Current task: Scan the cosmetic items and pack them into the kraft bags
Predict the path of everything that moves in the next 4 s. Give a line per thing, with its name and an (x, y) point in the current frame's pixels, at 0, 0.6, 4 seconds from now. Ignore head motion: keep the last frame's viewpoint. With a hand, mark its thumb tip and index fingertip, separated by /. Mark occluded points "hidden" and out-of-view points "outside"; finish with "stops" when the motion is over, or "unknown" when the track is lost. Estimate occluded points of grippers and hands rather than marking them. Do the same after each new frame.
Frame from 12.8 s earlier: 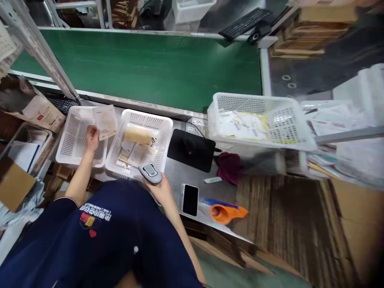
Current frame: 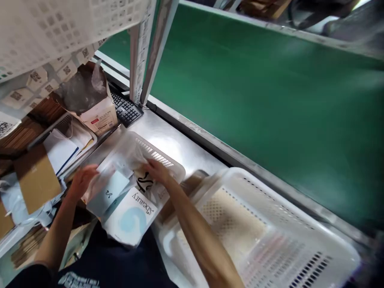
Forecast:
kraft beauty bag with clear window: (146, 178) (152, 182) (153, 150)
left hand: (95, 169)/(99, 165) (135, 178)/(129, 177) (149, 130)/(145, 127)

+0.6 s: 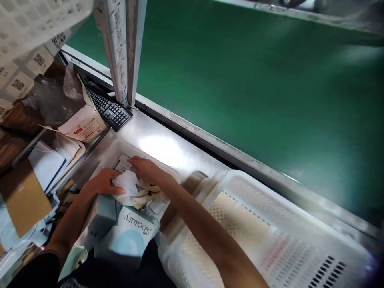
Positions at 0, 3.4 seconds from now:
kraft beauty bag with clear window: (144, 192) (135, 166)
left hand: (124, 193)/(119, 190) (126, 147)/(121, 145)
right hand: (134, 168)/(126, 163) outside

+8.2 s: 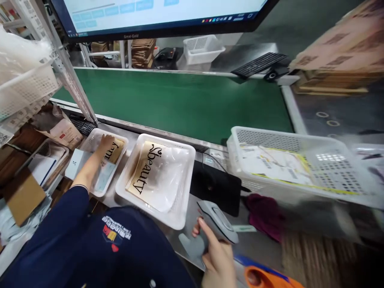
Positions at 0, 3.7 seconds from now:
gray handheld barcode scanner: (216, 222) (192, 245)
right hand: (194, 214)/(199, 217) (184, 251)/(182, 242)

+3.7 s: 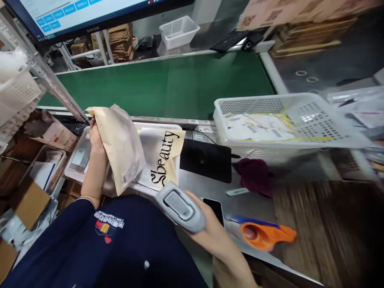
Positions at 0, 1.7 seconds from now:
gray handheld barcode scanner: (179, 207) (137, 173)
light blue cosmetic box: (80, 156) (94, 134)
right hand: (173, 214)/(170, 206) (144, 183)/(136, 168)

